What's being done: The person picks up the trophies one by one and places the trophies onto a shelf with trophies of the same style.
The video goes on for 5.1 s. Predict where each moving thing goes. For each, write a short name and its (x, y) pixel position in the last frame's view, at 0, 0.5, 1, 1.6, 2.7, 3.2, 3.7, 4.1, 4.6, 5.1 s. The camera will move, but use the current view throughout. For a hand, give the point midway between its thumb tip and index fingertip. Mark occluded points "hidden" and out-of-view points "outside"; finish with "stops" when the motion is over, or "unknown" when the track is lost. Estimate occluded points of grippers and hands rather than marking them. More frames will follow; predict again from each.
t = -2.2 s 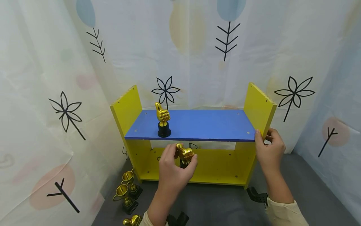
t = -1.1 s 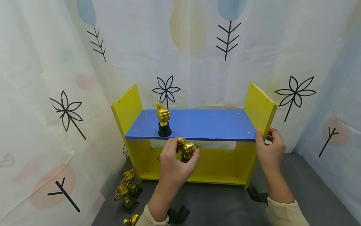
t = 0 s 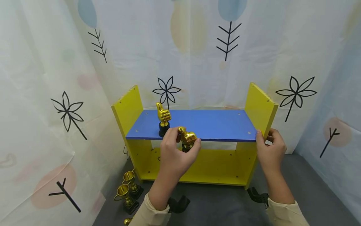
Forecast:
gold thumbs-up trophy with black base: (188, 140) (189, 135) (190, 131) (190, 128) (191, 125) (192, 124) stops
left hand: (193, 137) (194, 132) (195, 128) (196, 126) (196, 121) (195, 119) stops

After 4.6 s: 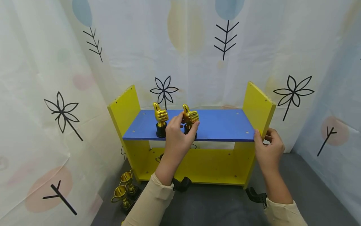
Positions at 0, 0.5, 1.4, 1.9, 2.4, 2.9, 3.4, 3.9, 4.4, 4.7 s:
left hand: (192, 117) (192, 117) (192, 125) (189, 129) (187, 132) (187, 133) (187, 133) (187, 134) (183, 137) (181, 141)

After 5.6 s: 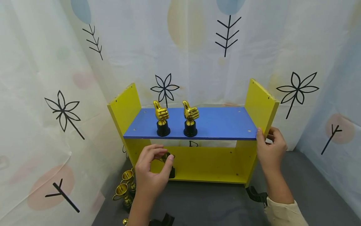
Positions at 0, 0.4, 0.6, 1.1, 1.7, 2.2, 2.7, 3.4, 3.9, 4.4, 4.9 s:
left hand: (169, 156) (161, 162) (157, 165) (148, 171) (146, 177) (142, 179) (140, 180) (137, 186) (136, 191) (137, 200) (137, 208)

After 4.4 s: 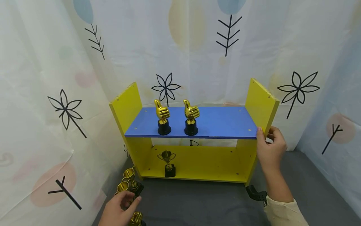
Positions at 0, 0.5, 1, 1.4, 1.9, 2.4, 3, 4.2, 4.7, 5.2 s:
gold thumbs-up trophy with black base: (137, 220) (137, 220) (137, 220) (137, 219) (137, 218) (137, 218) (139, 212) (141, 206) (142, 203) (142, 200)
left hand: (138, 198) (138, 206) (138, 211) (137, 215) (138, 217) (139, 217) (144, 209) (144, 200) (143, 198) (145, 196)

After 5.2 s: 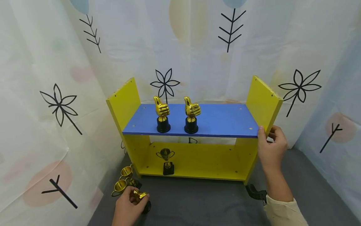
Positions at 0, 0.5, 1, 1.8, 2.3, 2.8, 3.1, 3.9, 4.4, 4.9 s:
gold thumbs-up trophy with black base: (141, 200) (143, 196) (144, 194) (156, 192) (169, 191) (171, 192) (173, 192) (177, 194) (183, 190) (187, 190)
left hand: (143, 195) (145, 191) (145, 188) (157, 186) (170, 187) (173, 187) (175, 187) (178, 188) (184, 184) (189, 185)
right hand: (263, 126) (264, 124) (268, 99) (268, 100) stops

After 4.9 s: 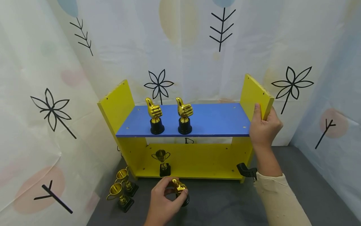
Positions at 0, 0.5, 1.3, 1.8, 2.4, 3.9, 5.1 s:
gold thumbs-up trophy with black base: (181, 191) (182, 190) (185, 190) (185, 189) (184, 187) (185, 182) (186, 181)
left hand: (184, 185) (185, 185) (188, 185) (187, 183) (186, 180) (188, 177) (190, 176)

